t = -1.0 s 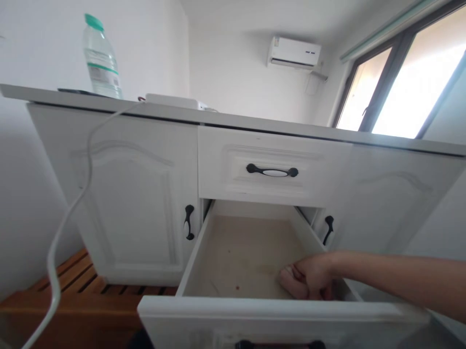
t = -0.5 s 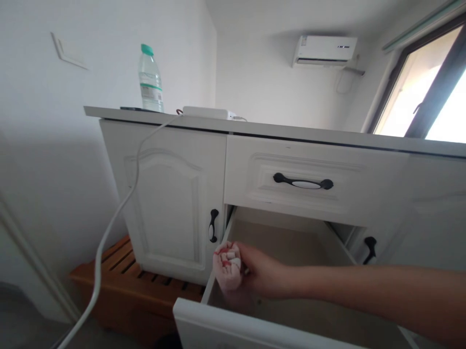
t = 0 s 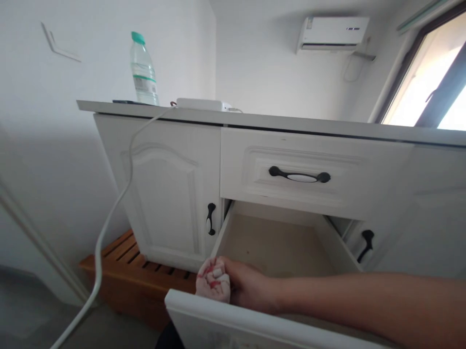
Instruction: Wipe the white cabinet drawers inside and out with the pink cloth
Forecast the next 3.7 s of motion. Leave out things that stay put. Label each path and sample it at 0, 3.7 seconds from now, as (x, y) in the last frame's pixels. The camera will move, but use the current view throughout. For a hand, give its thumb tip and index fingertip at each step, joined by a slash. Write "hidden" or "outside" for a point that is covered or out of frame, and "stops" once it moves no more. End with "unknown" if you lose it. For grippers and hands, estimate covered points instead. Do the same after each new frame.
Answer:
white drawer with black handle: (277, 315) (282, 230)
left hand: (287, 333)/(282, 302) (291, 246)/(291, 232)

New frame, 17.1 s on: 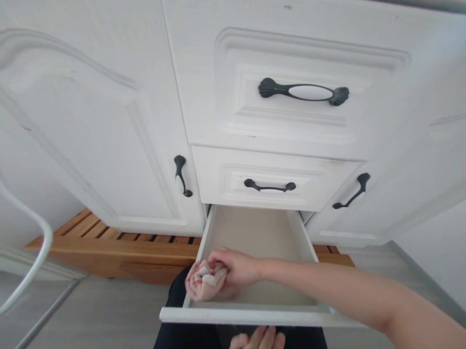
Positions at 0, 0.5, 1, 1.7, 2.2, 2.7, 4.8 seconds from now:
pink cloth: (205, 281) (222, 278) (240, 274) (263, 309) (293, 278) (314, 256) (234, 209)
white drawer with black handle: hidden hidden (257, 279) (255, 279) (259, 264) (263, 250) (253, 228)

